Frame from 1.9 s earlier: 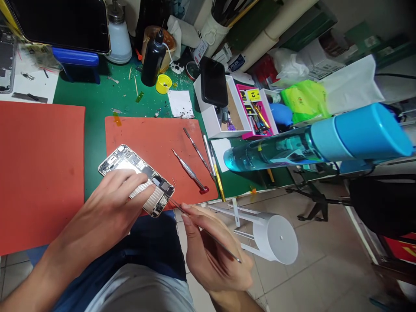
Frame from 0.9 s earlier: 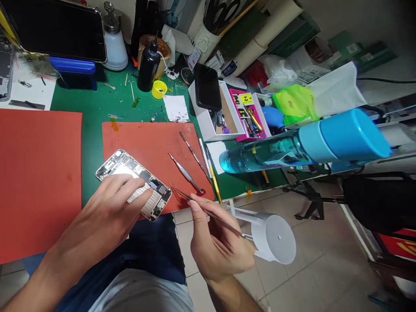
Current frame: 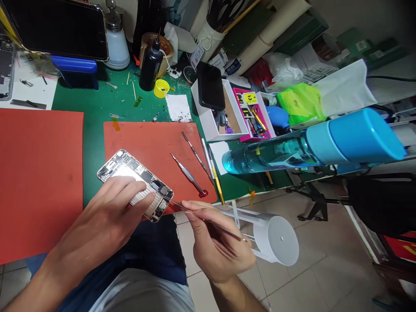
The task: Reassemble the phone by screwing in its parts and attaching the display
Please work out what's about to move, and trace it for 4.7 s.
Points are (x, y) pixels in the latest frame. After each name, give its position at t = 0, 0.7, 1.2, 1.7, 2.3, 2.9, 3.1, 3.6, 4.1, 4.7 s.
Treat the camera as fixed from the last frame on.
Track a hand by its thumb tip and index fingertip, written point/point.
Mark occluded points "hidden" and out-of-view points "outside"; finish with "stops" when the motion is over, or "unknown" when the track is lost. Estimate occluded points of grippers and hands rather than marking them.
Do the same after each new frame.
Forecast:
metal tweezers: (209, 222) (209, 223) (209, 223) (209, 224) (208, 226) (211, 229) (210, 232) stops

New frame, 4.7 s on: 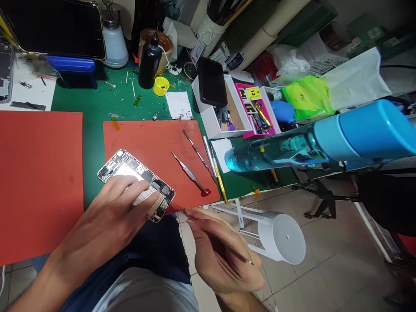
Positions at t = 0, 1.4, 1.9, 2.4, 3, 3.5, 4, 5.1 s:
metal tweezers: (211, 234) (209, 241) (210, 240) (210, 239) (206, 239) (208, 235) hidden (194, 167)
left hand: (145, 207)/(161, 201) (144, 206)/(161, 202) (145, 206)/(160, 202) (145, 207)/(160, 201) (145, 206)/(161, 200) (144, 207)/(162, 202) (143, 207)/(160, 201) (134, 204)/(161, 197)

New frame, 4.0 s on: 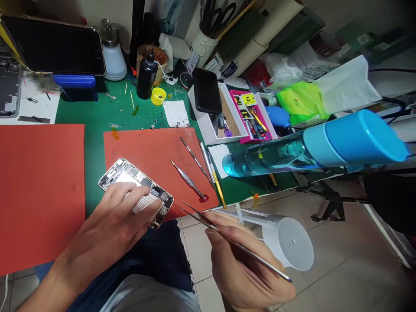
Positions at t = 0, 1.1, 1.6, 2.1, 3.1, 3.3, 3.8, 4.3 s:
silver screwdriver with red cap: (188, 181) (189, 178) (231, 201) (220, 211) (191, 224) (192, 229) stops
left hand: (142, 214)/(159, 208) (134, 212)/(160, 204) (140, 212)/(157, 204) (144, 212)/(160, 206) (151, 217)/(160, 207) stops

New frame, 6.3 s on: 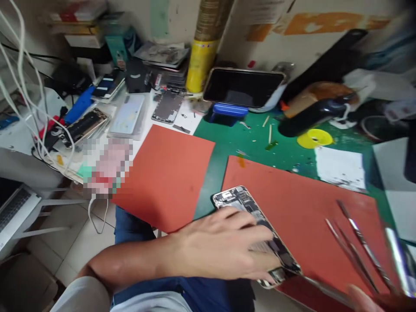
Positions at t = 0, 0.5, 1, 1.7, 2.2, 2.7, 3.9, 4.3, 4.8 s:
silver screwdriver with red cap: outside outside (401, 310) outside outside outside outside outside outside
left hand: (276, 276)/(281, 258) (277, 273)/(281, 259) (267, 255)/(286, 254) (260, 251)/(288, 255) (264, 255)/(294, 258) (268, 257)/(293, 254) (278, 260)/(287, 249) (276, 256)/(287, 247) (292, 256)/(307, 247)

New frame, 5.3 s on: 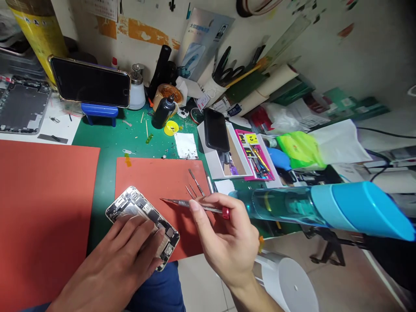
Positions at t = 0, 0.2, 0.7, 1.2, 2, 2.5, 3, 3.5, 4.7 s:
silver screwdriver with red cap: (196, 206) (189, 205) (194, 208) (206, 254) (202, 257) (203, 257) (203, 259) (202, 256) (213, 261)
left hand: (157, 253)/(164, 233) (157, 254)/(164, 234) (158, 253)/(164, 234) (155, 250)/(166, 238) (154, 248)/(163, 236) (150, 246)/(164, 235) (145, 244)/(164, 236) (142, 245)/(163, 236) (149, 245)/(165, 237)
right hand: (194, 204)/(201, 199) (188, 206)/(195, 201) (195, 209)/(203, 206) (205, 246)/(213, 243) (200, 249)/(209, 246) (201, 249)/(211, 248) (200, 252)/(209, 249) (201, 254)/(209, 246) (205, 259)/(214, 256)

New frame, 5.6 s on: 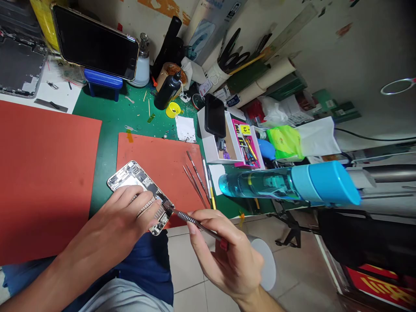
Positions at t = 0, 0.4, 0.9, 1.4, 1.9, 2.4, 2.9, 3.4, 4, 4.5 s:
silver screwdriver with red cap: (200, 226) (198, 226) (196, 225) (193, 220) (192, 219) (190, 215) (186, 210) stops
right hand: (192, 226)/(197, 225) (192, 227)/(196, 225) (191, 227)/(191, 224) (188, 222)/(185, 219) (187, 220)/(183, 218) (184, 214)/(184, 214) (182, 206)/(182, 209) (182, 206)/(182, 211) (183, 206)/(183, 209) (182, 208)/(181, 214)

